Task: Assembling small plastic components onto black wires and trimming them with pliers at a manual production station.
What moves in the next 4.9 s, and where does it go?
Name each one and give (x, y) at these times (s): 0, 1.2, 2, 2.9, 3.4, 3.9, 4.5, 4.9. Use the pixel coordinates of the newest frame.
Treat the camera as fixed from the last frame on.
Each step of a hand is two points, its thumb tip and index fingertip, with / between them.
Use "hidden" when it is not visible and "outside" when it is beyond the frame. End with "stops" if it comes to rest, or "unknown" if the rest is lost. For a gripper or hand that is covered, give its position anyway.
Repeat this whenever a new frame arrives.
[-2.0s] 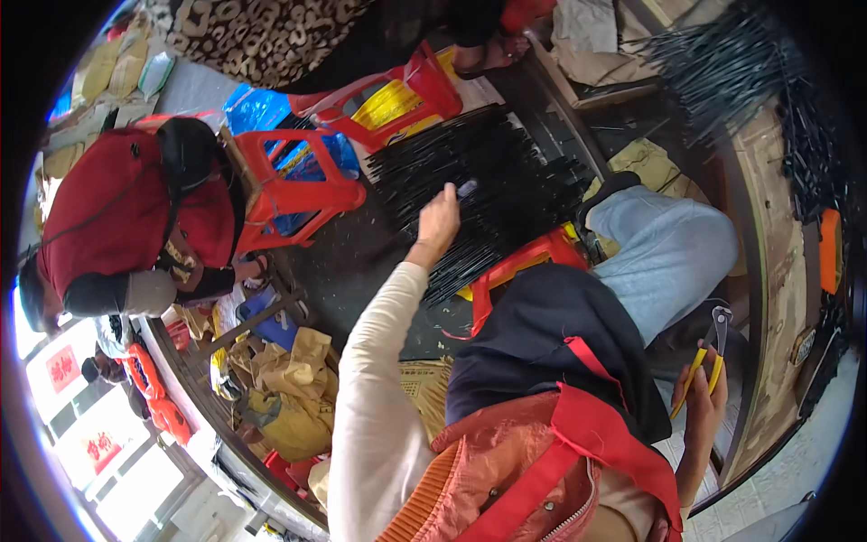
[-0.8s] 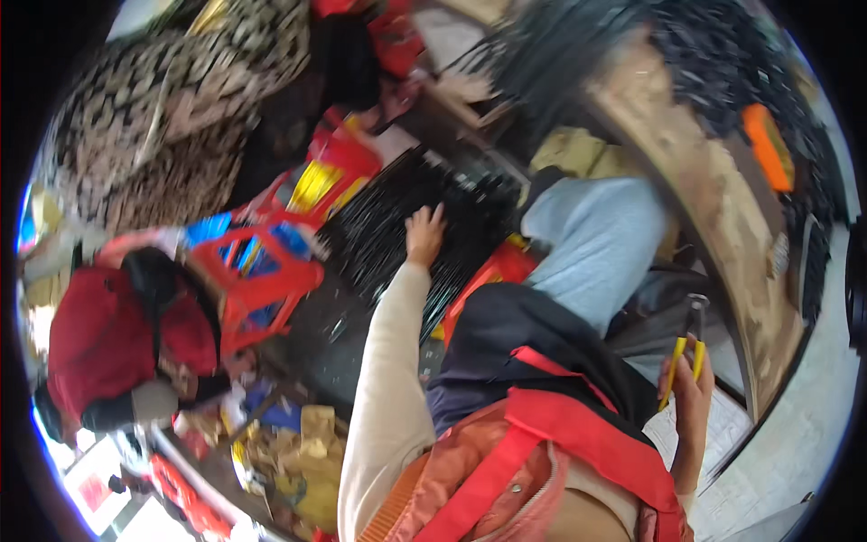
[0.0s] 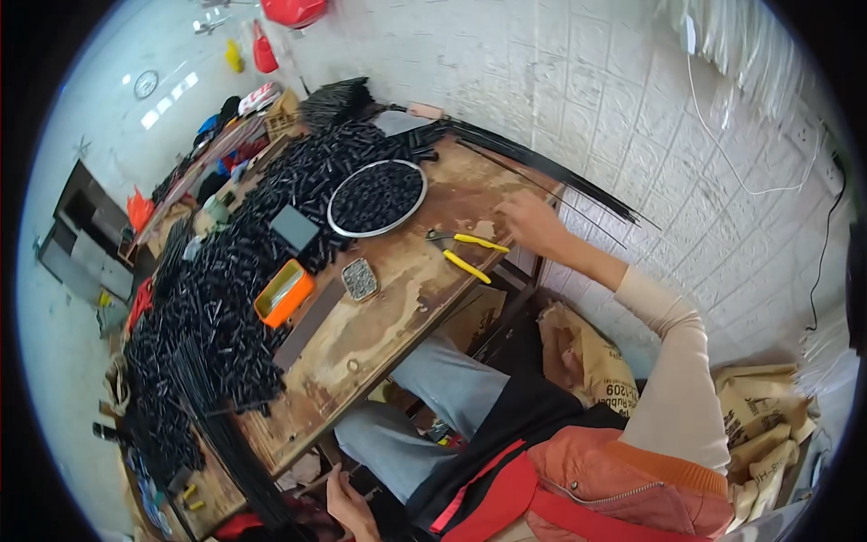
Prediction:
bundle of thin black ribs: hidden (509, 87) (465, 233) (349, 202) (370, 244) (288, 300) (312, 334) (321, 336)
left hand: (340, 478)/(336, 468) (425, 431)/(431, 418) (481, 245)/(498, 250) (349, 209)/(372, 226) (357, 211)/(370, 206) (293, 299)/(310, 285) (312, 343)/(351, 320) (355, 373)/(364, 340)
right hand: (507, 224)/(499, 211) (553, 126)/(559, 130) (481, 272)/(469, 280) (582, 176)/(580, 173) (453, 214)/(444, 221) (351, 216)/(352, 229) (253, 261)/(240, 284) (462, 131)/(470, 132)

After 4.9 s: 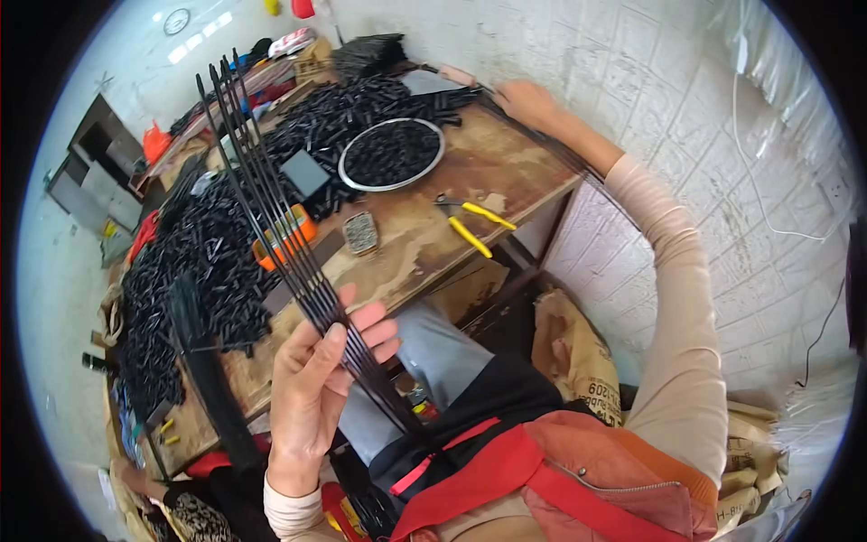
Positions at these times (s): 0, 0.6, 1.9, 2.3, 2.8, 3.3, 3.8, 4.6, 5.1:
bundle of thin black ribs: (309, 285) (352, 234) (274, 325) (262, 299) (321, 316) (315, 313) (312, 308) (305, 301) (290, 319)
left hand: (335, 326)/(352, 294) (372, 267)/(390, 250) (272, 338)/(293, 309) (240, 310)/(282, 285) (271, 308)/(276, 299) (319, 349)/(312, 324) (314, 346)/(306, 325) (308, 333)/(296, 314) (333, 363)/(318, 335)
right hand: (494, 101)/(502, 103) (540, 128)/(551, 125) (208, 248)/(207, 268) (226, 292)/(220, 292) (344, 362)/(336, 363) (349, 358)/(329, 348) (353, 302)/(340, 300) (354, 333)/(342, 328) (297, 241)/(302, 238)

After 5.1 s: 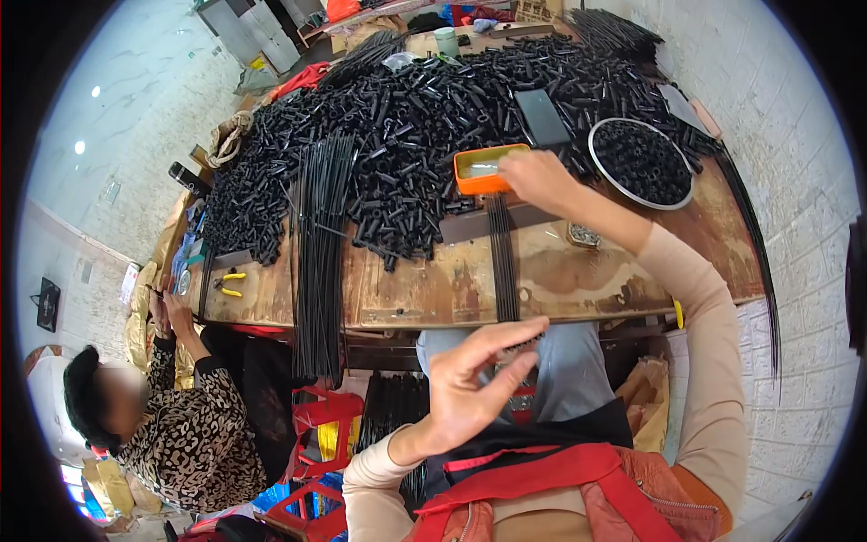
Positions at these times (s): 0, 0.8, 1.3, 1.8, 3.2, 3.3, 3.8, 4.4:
bundle of thin black ribs: (505, 285) (504, 267) (501, 295) (515, 329) (513, 353) stops
thin silver wire: hidden hidden hidden (532, 290) (538, 319) (532, 322) (519, 330) (531, 310)
left hand: (527, 361)/(536, 327) (525, 317)/(527, 279) (508, 284)/(509, 255) (516, 300)/(520, 278) (511, 333)/(520, 299) (511, 334)/(520, 297) (509, 334)/(519, 297) (503, 332)/(515, 294)
right hand: (503, 178)/(508, 177) (504, 149)/(505, 152) (561, 271)/(520, 258) (576, 301)/(534, 294) (589, 321)/(567, 311) (583, 325)/(562, 316) (569, 340)/(545, 333) (584, 310)/(559, 300)

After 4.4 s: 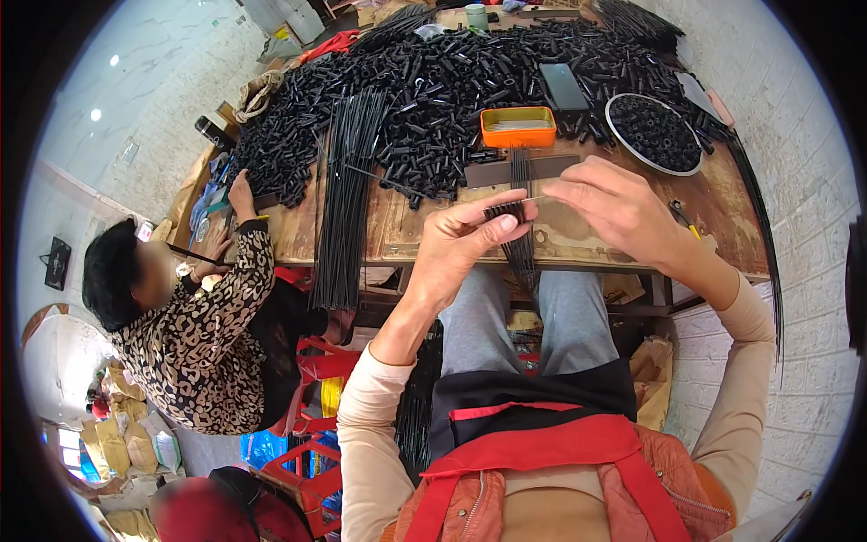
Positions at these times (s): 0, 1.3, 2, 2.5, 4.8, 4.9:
thin silver wire: (534, 199) (518, 217) (495, 316) (503, 298) (535, 297) (535, 298)
left hand: (511, 219)/(521, 195) (518, 270)/(521, 225) (509, 254)/(547, 228) (534, 273)/(544, 227) (518, 255)/(547, 225) (516, 255)/(547, 226)
right hand: (578, 205)/(555, 188) (566, 146)/(552, 131) (527, 122)/(527, 124) (554, 163)/(537, 151) (546, 150)/(543, 149) (546, 151)/(543, 150)

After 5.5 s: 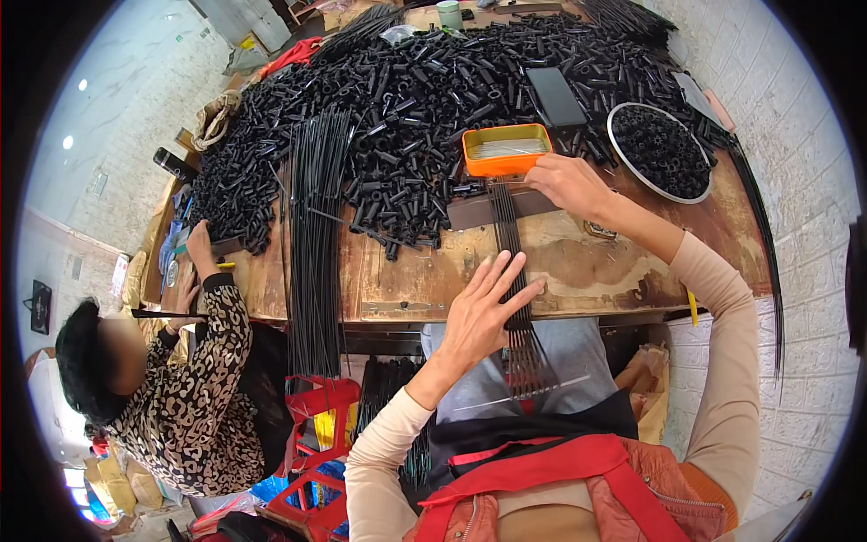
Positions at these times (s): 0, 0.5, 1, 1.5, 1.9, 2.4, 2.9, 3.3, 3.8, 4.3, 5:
bundle of thin black ribs: (516, 291) (511, 279) (512, 272) (515, 319) (514, 322) (516, 330) (517, 333) (518, 334) (520, 330) (558, 221) (678, 208)
thin silver wire: (523, 393) (537, 354) (544, 372) (507, 453) (498, 459) (499, 477) (510, 480) (509, 481) (517, 466) hidden hidden
thin silver wire: (515, 182) (504, 178) (505, 181) (505, 184) (506, 187) (502, 192) (498, 193) (487, 196) (496, 198) hidden hidden
left hand: (502, 322)/(542, 281) (521, 321)/(541, 282) (501, 326)/(546, 281) (493, 320)/(540, 284) (494, 319)/(539, 287) (493, 325)/(540, 289) (493, 327)/(539, 289) (495, 327)/(540, 289) (497, 342)/(533, 291) (523, 254)/(525, 230) (522, 296)/(526, 277)
right hand: (536, 186)/(533, 180) (530, 181)/(521, 173) (516, 142)/(515, 144) (531, 180)/(519, 175) (542, 187)/(519, 178) (538, 191)/(514, 184) (523, 188)/(519, 187) (508, 189)/(501, 185) (536, 183)/(521, 162) (538, 325)/(519, 326) (580, 293)/(562, 271)

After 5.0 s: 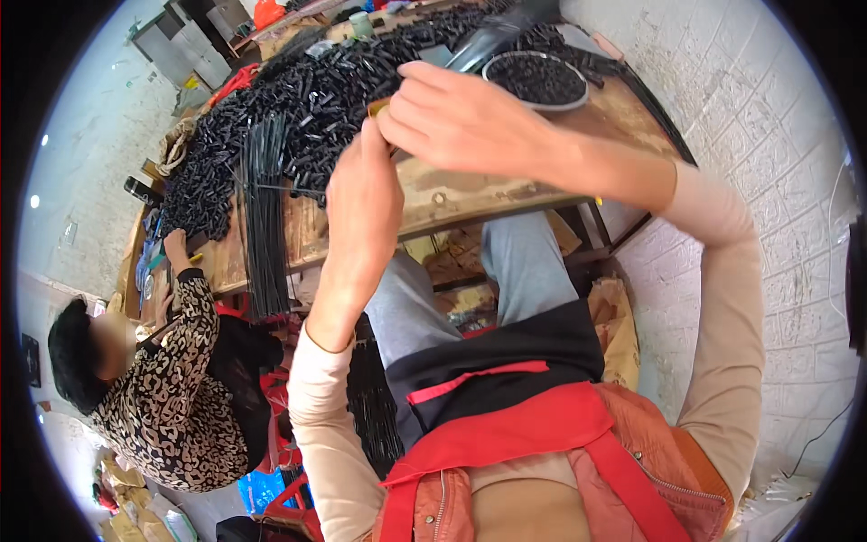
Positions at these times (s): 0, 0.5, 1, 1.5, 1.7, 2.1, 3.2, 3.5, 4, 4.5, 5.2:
bundle of thin black ribs: (467, 61) (461, 156) (462, 241) (457, 229) (448, 230) (452, 228) (455, 278) (459, 286) (453, 284) (450, 279) (444, 274)
thin silver wire: hidden hidden (447, 223) (445, 228) (444, 220) (447, 213) (425, 226) (428, 237) (424, 238) (430, 229) (424, 225)
black plastic sleeve: hidden hidden hidden hidden (358, 109) (328, 129) (325, 198) (357, 251) stops
black plastic sleeve: hidden hidden hidden hidden hidden hidden (366, 166) (371, 226) (380, 224) (382, 232) (391, 227)
left hand: (384, 148)/(383, 135) (482, 238)/(478, 213) (474, 321)/(478, 307) (370, 152)/(375, 148) (363, 117)/(362, 100) (333, 131)/(329, 128) (375, 170)/(375, 157) (375, 227)/(383, 221) (384, 226)/(390, 222) (378, 233)/(385, 231) (383, 228)/(388, 218)
right hand: (420, 133)/(399, 118) (458, 148)/(445, 173) (464, 250)/(457, 264) (439, 247)/(449, 246) (433, 244)/(440, 244) (437, 239)/(445, 238) (439, 266)/(434, 264) (440, 274)/(436, 273) (434, 274)/(433, 275) (431, 268)/(431, 268) (426, 263)/(425, 266)

